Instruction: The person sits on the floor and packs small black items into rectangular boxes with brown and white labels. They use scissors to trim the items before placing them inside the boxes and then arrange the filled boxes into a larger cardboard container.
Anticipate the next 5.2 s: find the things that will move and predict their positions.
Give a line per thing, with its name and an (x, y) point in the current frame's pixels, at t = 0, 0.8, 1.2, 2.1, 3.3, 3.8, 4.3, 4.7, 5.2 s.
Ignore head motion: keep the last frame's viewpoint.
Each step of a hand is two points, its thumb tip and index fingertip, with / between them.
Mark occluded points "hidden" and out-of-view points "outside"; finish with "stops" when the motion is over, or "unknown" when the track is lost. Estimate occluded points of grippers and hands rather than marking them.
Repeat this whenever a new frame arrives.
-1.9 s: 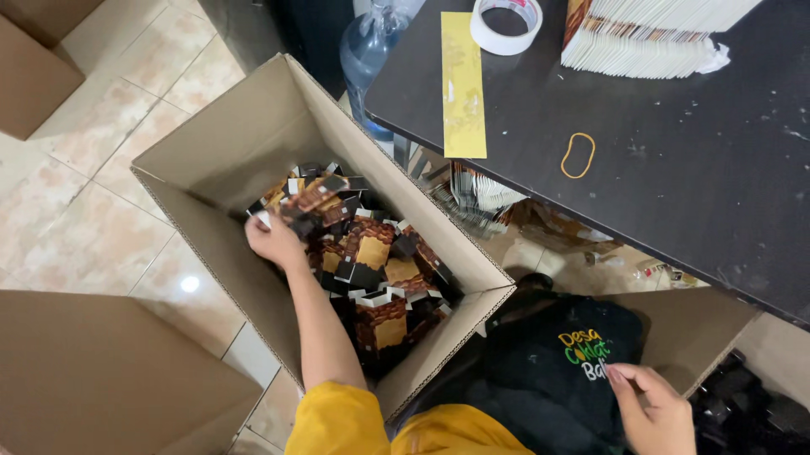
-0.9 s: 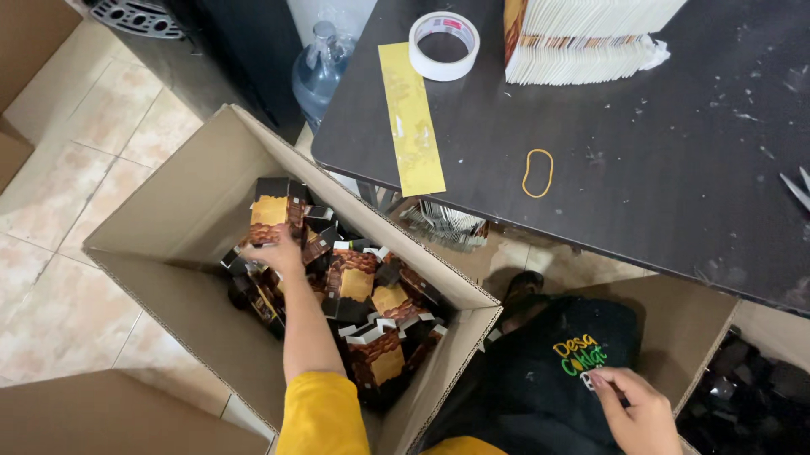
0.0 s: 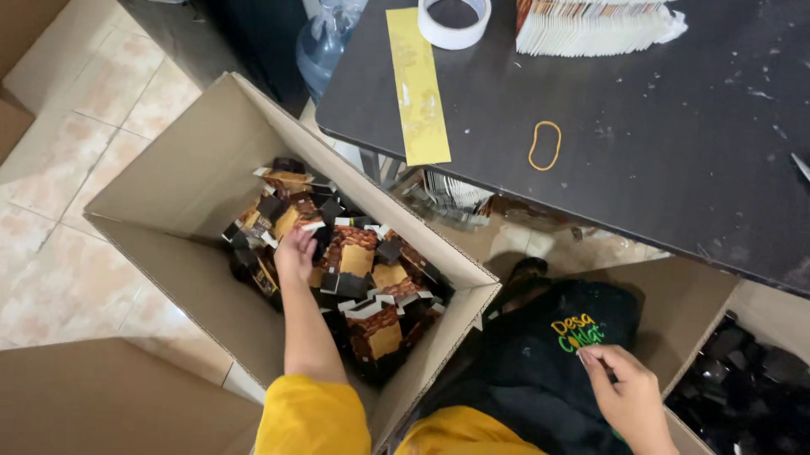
brown and gold printed box: (289, 221) (292, 249) (292, 249) (292, 249) (383, 289) (419, 312) hidden hidden hidden
brown and gold printed box: (376, 332) (367, 301) (362, 327) stops
left hand: (301, 231)/(297, 222) (355, 280)/(355, 266) (368, 310)/(372, 301) (404, 342)/(398, 336) (352, 302)/(369, 279) (403, 338)/(399, 308) (392, 353)/(386, 338) (394, 233)/(376, 233) (422, 284)/(420, 279)
right hand: (589, 355)/(580, 353) (606, 367)/(600, 364) (583, 365)/(578, 363) (581, 374)/(573, 371) (633, 366)/(627, 362) (636, 365)/(630, 365) (627, 363)/(622, 363) stops

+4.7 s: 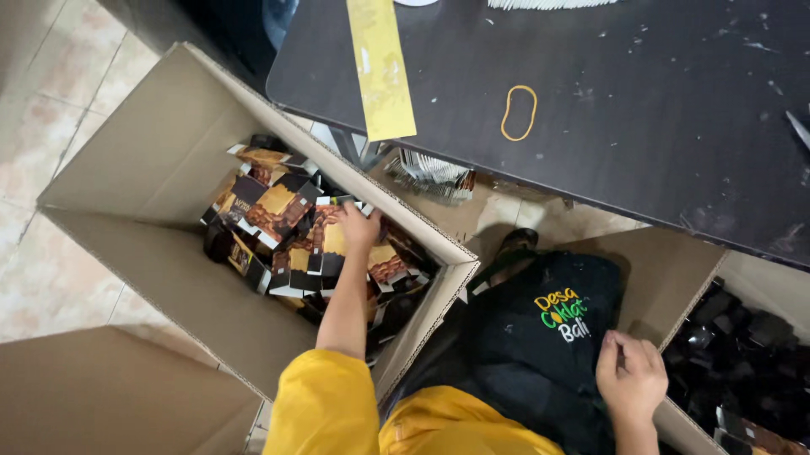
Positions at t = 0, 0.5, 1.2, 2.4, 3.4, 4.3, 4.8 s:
Luwak Blend box: hidden hidden hidden outside outside outside (720, 442)
brown and gold printed box: (330, 238) (330, 238) (342, 222) (369, 219) hidden hidden hidden
left hand: (379, 212)/(361, 213) (411, 263)/(409, 257) (372, 234)/(333, 215) (364, 217)/(353, 224) (329, 244)/(313, 219) unknown
right hand: (615, 336)/(613, 337) (616, 330)/(614, 336) (610, 331)/(609, 336) (607, 329)/(602, 333) (608, 321)/(606, 329) outside (695, 412)/(706, 395)

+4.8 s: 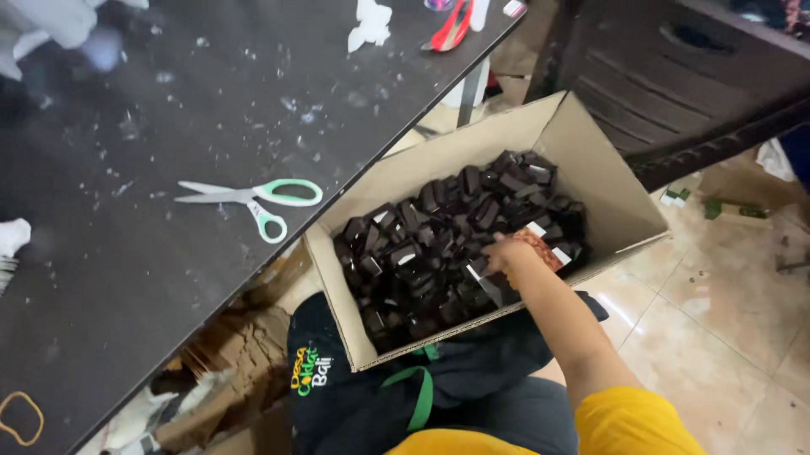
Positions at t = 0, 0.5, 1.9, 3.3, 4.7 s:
Luwak Blend box: (525, 257) (496, 249) (364, 308) (260, 364) (320, 372)
right hand: (485, 276)/(482, 254) (476, 223)/(485, 232) (516, 358)/(538, 363) (434, 286)/(427, 293) (273, 220)/(264, 192)

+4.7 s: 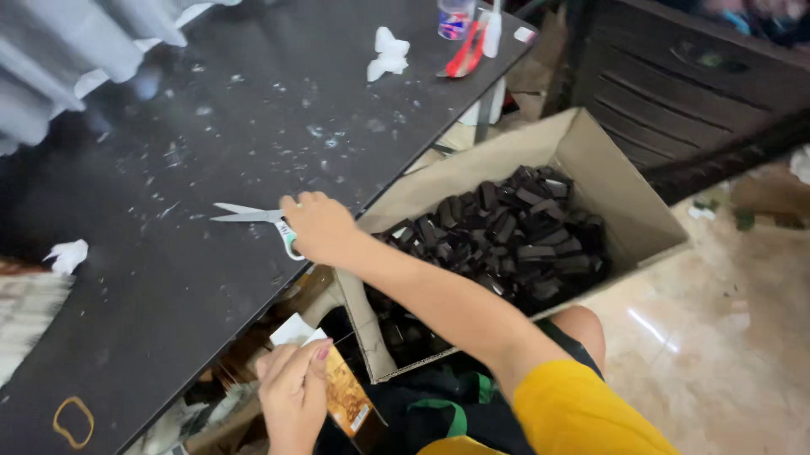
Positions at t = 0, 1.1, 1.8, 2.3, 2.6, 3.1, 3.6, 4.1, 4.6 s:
green and white scissors: (278, 219) (558, 221) (556, 195) (332, 188) (304, 184) stops
Luwak Blend box: (335, 382) (328, 344) outside outside outside (273, 350) (286, 344) (346, 305) (381, 319)
small black folded insert: hidden hidden hidden hidden hidden hidden (481, 266) (433, 273) (408, 359)
left hand: (323, 352)/(329, 344) (306, 309)/(316, 304) (85, 449)/outside outside outside (240, 397)/(194, 376) (264, 379)/(225, 359) (338, 329)/(347, 315) (432, 402)/(391, 324)
right hand: (298, 236)/(291, 211) (574, 224)/(569, 226) (562, 219)/(566, 190) (365, 204)/(344, 176) (377, 186)/(386, 187) (502, 286)/(483, 281) (488, 274)/(487, 277) (459, 279)/(458, 269) (467, 320)/(448, 318)

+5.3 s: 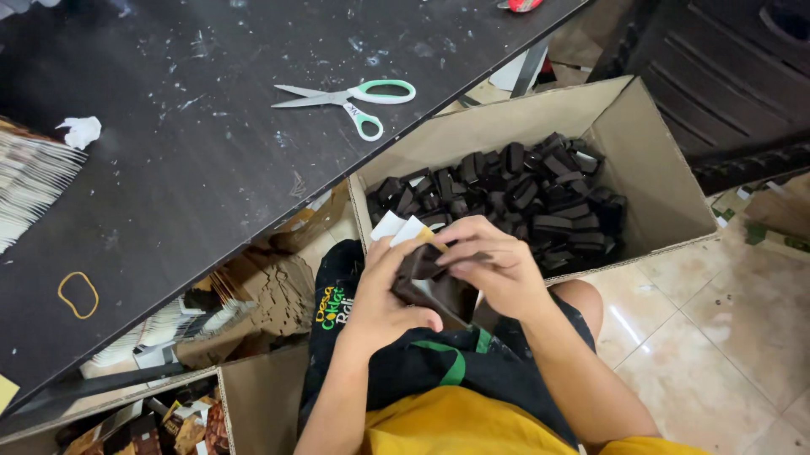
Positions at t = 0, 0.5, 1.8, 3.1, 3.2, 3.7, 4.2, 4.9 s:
Luwak Blend box: (418, 240) (409, 245) (416, 241) (402, 235) (401, 233) (336, 235) (331, 239) (343, 237)
small black folded insert: (433, 284) (454, 313) (445, 302) (455, 296) (452, 288) (387, 271) (404, 272) (415, 290)
left hand: (439, 333)/(421, 244) (411, 277)/(396, 273) (403, 290)/(415, 296) (393, 285)/(397, 288) (395, 282)/(397, 285) (337, 281)/(341, 285) (337, 276)/(343, 286) (360, 277)/(364, 284)
right hand: (452, 266)/(443, 262) (431, 262)/(439, 277) (433, 283)/(431, 291) (483, 268)/(483, 206) (455, 295)/(446, 237) (387, 276)/(390, 250) (405, 246)/(407, 248) (423, 257)/(430, 272)

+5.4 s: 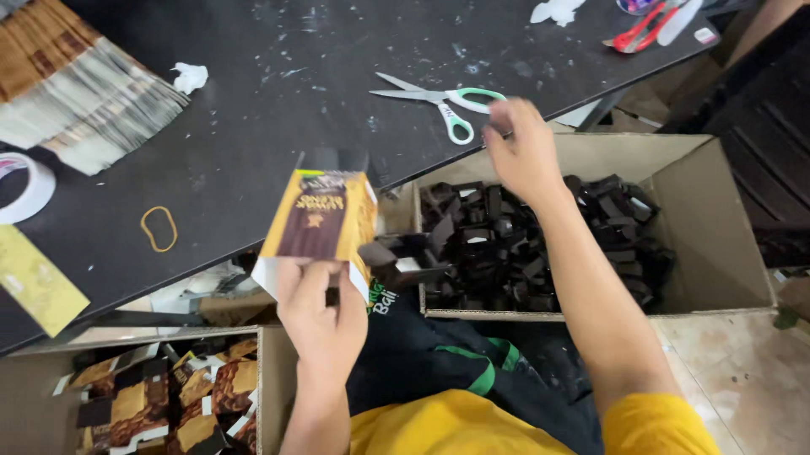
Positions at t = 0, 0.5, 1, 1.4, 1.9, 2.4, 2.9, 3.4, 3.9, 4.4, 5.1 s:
green and white scissors: (440, 99) (481, 118) (441, 260) (429, 236) (432, 221) (424, 219) (426, 222) (443, 150) (436, 115) stops
Luwak Blend box: (320, 221) (233, 178) (223, 158) (248, 166) (242, 160) (241, 159) (229, 162) (138, 195) (175, 203) (54, 238) (342, 216)
small black folded insert: (408, 259) (335, 214) (301, 201) (319, 210) (312, 208) (311, 208) (303, 210) (239, 246) (278, 251) (193, 278) (379, 284)
left hand: (341, 268)/(344, 277) (265, 223)/(274, 237) (254, 212)/(261, 224) (276, 223)/(281, 225) (268, 219)/(275, 216) (266, 220)/(276, 216) (256, 227)/(262, 225) (167, 253)/(169, 256) (202, 262)/(196, 266) (85, 289)/(83, 287) (329, 261)/(345, 267)
right hand: (488, 137)/(486, 118) (492, 151)/(501, 120) (454, 299)/(439, 267) (442, 277)/(433, 238) (449, 255)/(434, 228) (439, 260)/(429, 223) (443, 265)/(435, 226) (468, 183)/(460, 152) (340, 241)/(330, 225) (361, 257)/(356, 239) (362, 309)/(355, 227)

